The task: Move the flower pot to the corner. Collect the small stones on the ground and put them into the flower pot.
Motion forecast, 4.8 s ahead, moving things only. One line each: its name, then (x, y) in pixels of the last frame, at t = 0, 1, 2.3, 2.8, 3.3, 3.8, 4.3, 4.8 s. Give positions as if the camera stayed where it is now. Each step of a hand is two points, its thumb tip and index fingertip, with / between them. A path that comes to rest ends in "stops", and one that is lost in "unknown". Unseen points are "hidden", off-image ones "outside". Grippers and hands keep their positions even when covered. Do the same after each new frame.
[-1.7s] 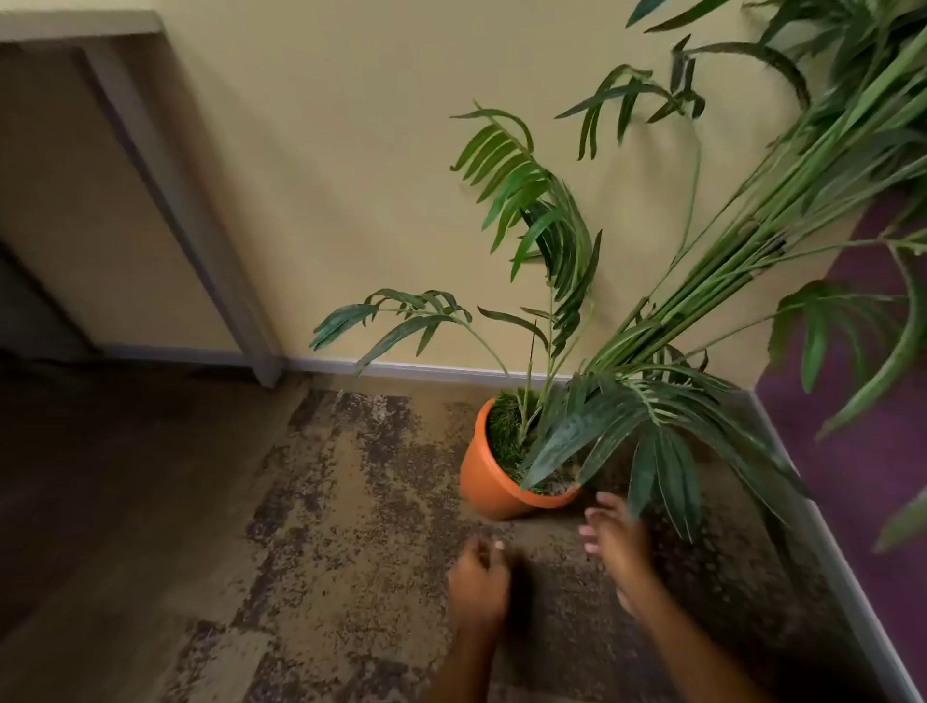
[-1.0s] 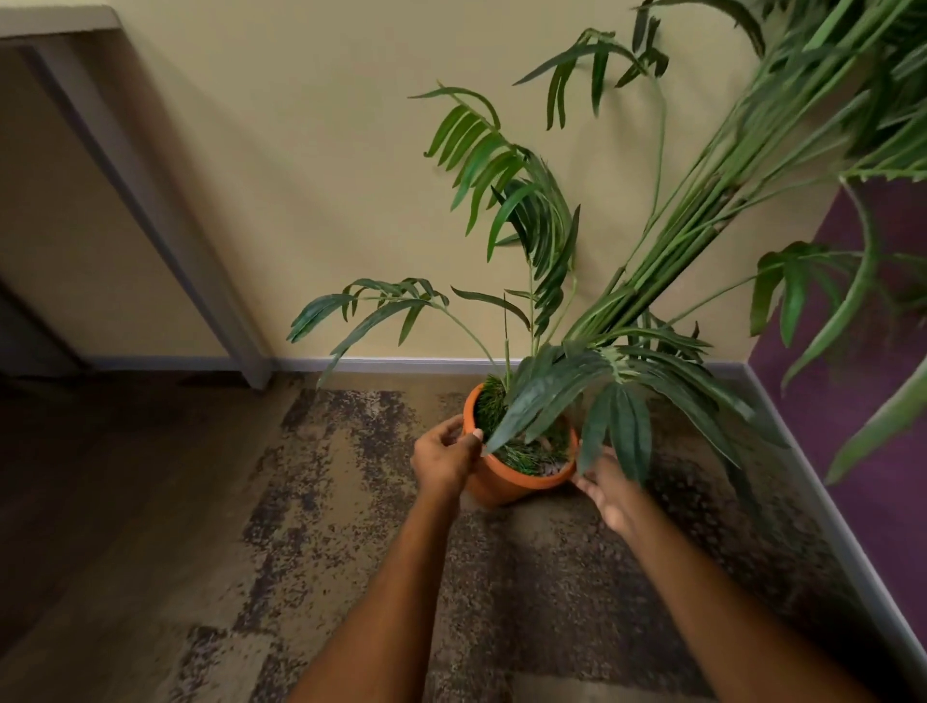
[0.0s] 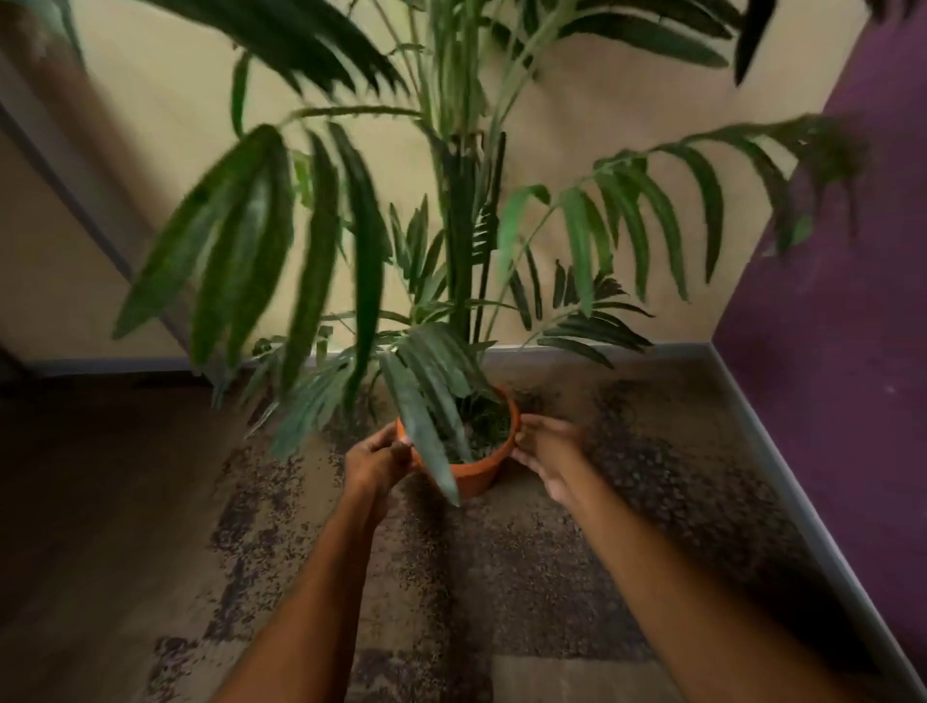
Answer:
handful of small brown stones: hidden hidden (641, 497) (641, 497) (633, 511) (617, 510) stops
left hand: (406, 441)/(406, 434) (501, 554)/(507, 562) (607, 539)/(602, 505) (597, 537)/(595, 517) (594, 544)/(588, 507) (604, 520)/(603, 514) (597, 521)/(603, 500) (603, 485)/(615, 506)
right hand: (521, 445)/(516, 426) (581, 466)/(578, 448) (666, 509)/(665, 502) (714, 539)/(709, 497) (662, 565)/(677, 506) (621, 549)/(625, 509) (614, 534)/(610, 509) (615, 485)/(598, 500)

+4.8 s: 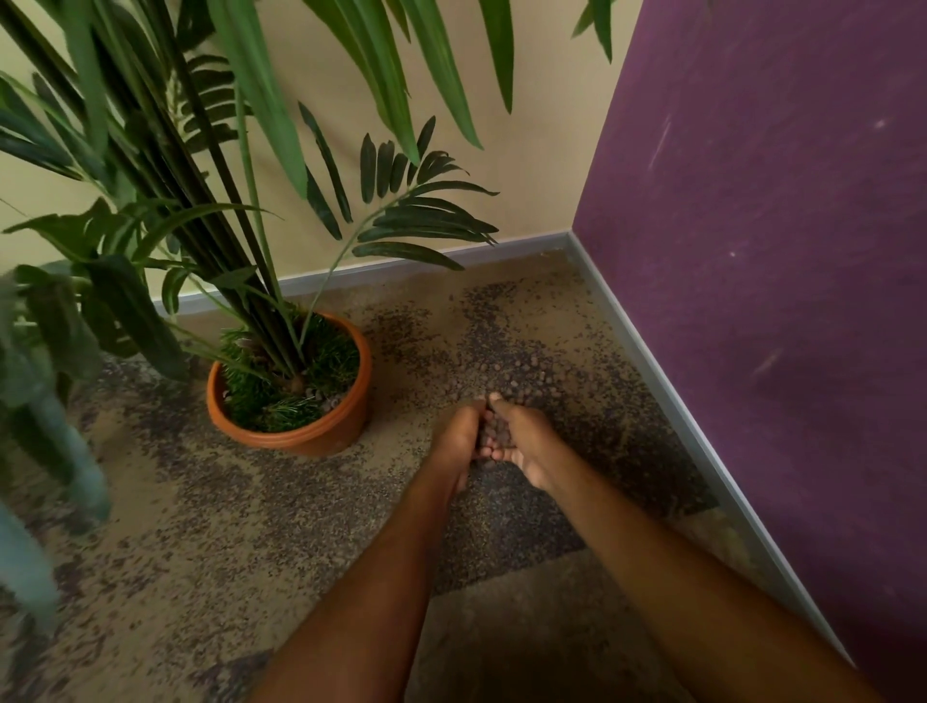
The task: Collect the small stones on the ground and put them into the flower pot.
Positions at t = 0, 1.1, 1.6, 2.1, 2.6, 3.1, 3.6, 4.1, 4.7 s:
handful of small brown stones: (492, 431) (354, 406) (314, 406) hidden hidden hidden hidden hidden hidden
left hand: (482, 404)/(496, 423) (307, 393)/(316, 386) (225, 389)/(261, 366) (220, 407)/(254, 391) (400, 389)/(421, 386) (489, 485)/(438, 447) (478, 444)/(484, 436) (440, 410)/(421, 382) (473, 410)/(456, 372)
right hand: (495, 401)/(478, 420) (377, 364)/(359, 376) (336, 352)/(314, 366) (341, 351)/(330, 364) (477, 360)/(472, 360) (566, 442)/(592, 392) (536, 420)/(541, 394) (589, 390)/(585, 373) (576, 386)/(564, 367)

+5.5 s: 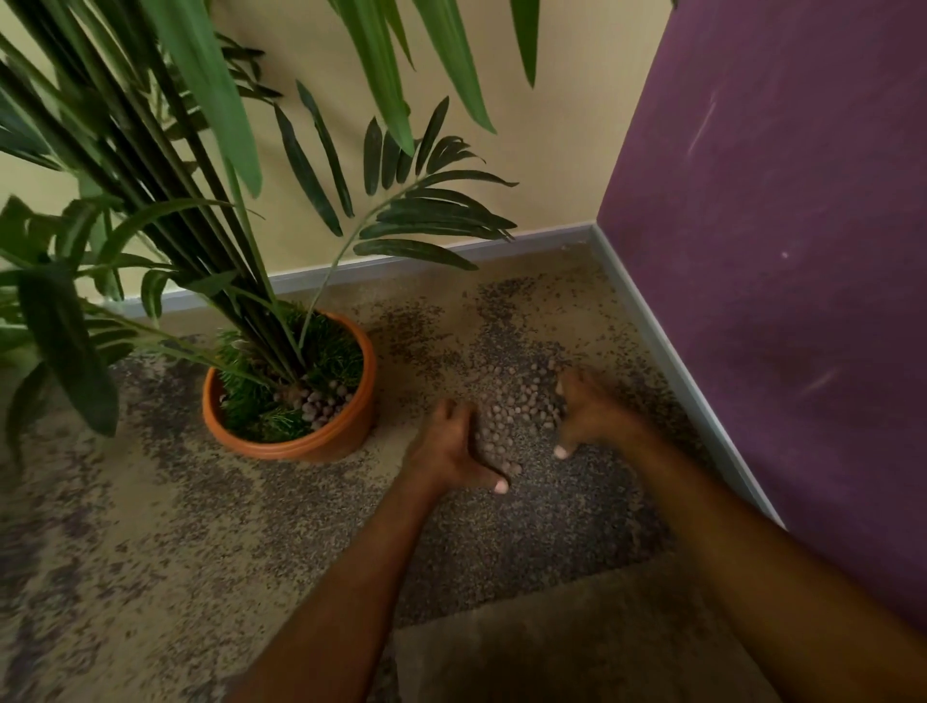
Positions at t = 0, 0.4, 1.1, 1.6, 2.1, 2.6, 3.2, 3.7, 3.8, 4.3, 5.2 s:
handful of small brown stones: (514, 417) (504, 433) (500, 439) (504, 438) (506, 441) (436, 401) (313, 404) hidden hidden hidden hidden
left hand: (506, 487)/(473, 407) (495, 469)/(486, 426) (489, 457)/(492, 438) (490, 450)/(506, 430) (478, 416)/(501, 417) (379, 384)/(400, 377) (220, 382)/(271, 354) (212, 410)/(231, 400) (229, 408)/(242, 397) (411, 382)/(423, 370) (491, 433)/(473, 402)
right hand: (559, 458)/(564, 389) (515, 486)/(516, 423) (496, 480)/(503, 431) (507, 450)/(502, 430) (516, 413)/(502, 422) (459, 365)/(437, 374) (336, 332)/(310, 356) (345, 324)/(328, 343) (372, 322)/(352, 337) (526, 356)/(516, 358) (543, 396)/(529, 367)

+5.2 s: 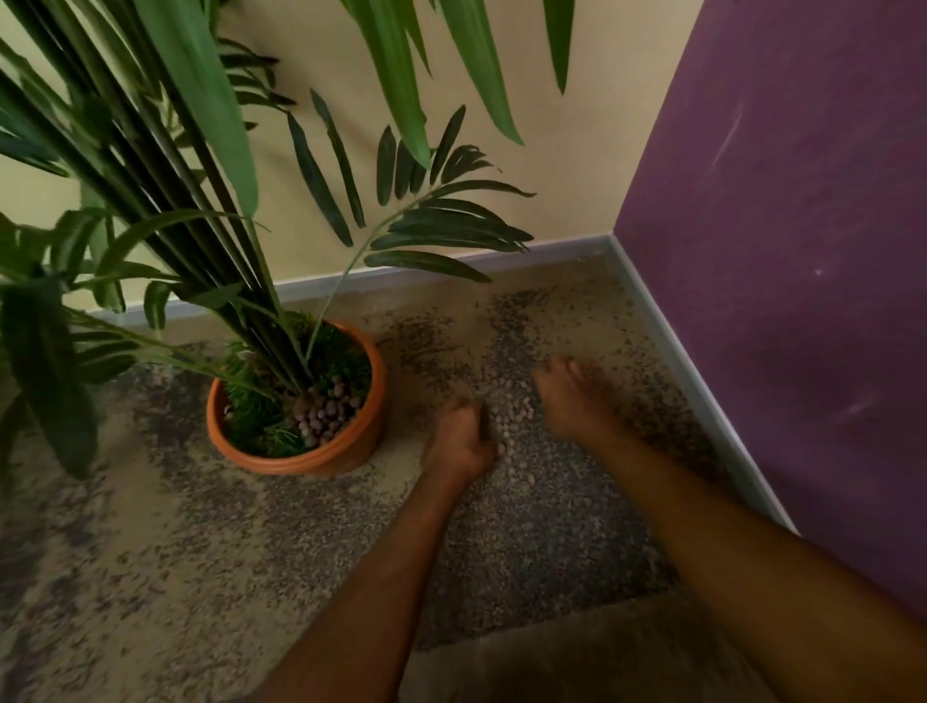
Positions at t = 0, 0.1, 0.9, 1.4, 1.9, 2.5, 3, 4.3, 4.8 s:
handful of small brown stones: (514, 420) (514, 425) (516, 449) (513, 451) (507, 445) (518, 442) (500, 430) (316, 410) hidden
left hand: (502, 448)/(483, 415) (514, 459)/(488, 409) (514, 500)/(495, 437) (512, 472)/(507, 444) (500, 460)/(513, 442) (499, 424)/(523, 423) (464, 410)/(490, 399) (139, 418)/(241, 393) (194, 433)/(242, 401)
right hand: (556, 411)/(542, 380) (550, 412)/(533, 382) (533, 491)/(536, 427) (515, 490)/(517, 438) (520, 440)/(511, 427) (532, 409)/(514, 425) (514, 403)/(509, 411) (334, 343)/(314, 364) (350, 331)/(331, 347)

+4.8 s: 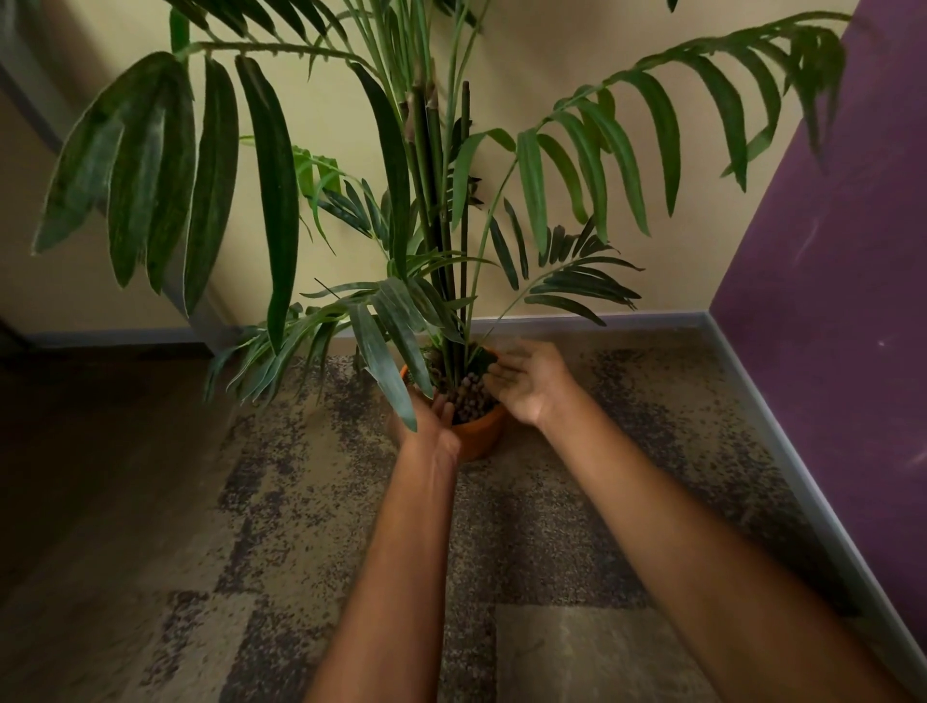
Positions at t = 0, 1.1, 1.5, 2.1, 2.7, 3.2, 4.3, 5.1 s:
handful of small brown stones: hidden (599, 497) (591, 471) (587, 474) (585, 478) (588, 486) (531, 404) hidden
left hand: (413, 387)/(438, 376) (587, 511)/(572, 486) (581, 480)/(581, 477) (576, 480)/(585, 482) (580, 484)/(581, 482) (574, 485)/(585, 480) (494, 386)/(502, 374) (405, 374)/(436, 365)
right hand: (509, 343)/(490, 355) (600, 528)/(616, 493) (598, 496)/(590, 465) (603, 489)/(592, 480) (593, 484)/(585, 483) (593, 475)/(586, 476) (540, 382)/(526, 387) (524, 338)/(501, 359)

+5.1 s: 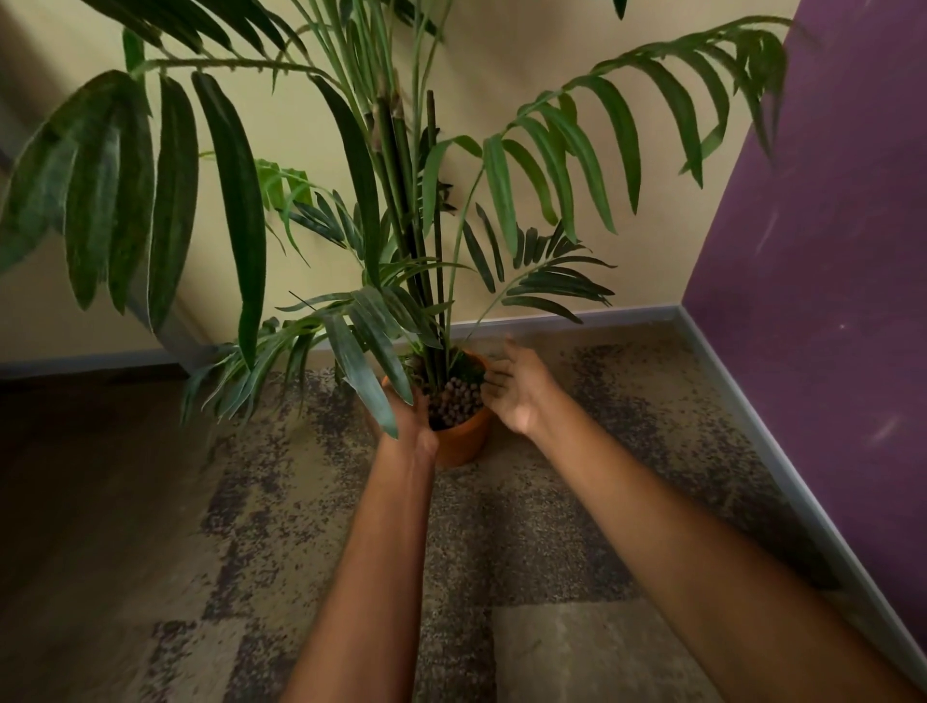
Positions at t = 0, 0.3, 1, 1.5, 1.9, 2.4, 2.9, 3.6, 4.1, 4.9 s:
handful of small brown stones: hidden hidden (584, 423) (570, 410) (567, 413) (567, 423) (576, 439) (607, 458) (609, 463) (586, 486)
left hand: (386, 382)/(417, 371) (472, 384)/(500, 377) (576, 448)/(560, 437) (571, 425)/(561, 416) (561, 417)/(564, 420) (560, 434)/(570, 435) (566, 447)/(577, 441) (585, 450)/(599, 448) (546, 449)/(556, 447) (565, 468)/(567, 468)
right hand: (503, 339)/(482, 362) (568, 357)/(547, 367) (602, 444)/(612, 424) (573, 436)/(569, 414) (580, 427)/(577, 420) (579, 431)/(575, 432) (581, 439)/(574, 441) (607, 433)/(575, 438) (598, 447)/(588, 445) (589, 463)/(566, 468)

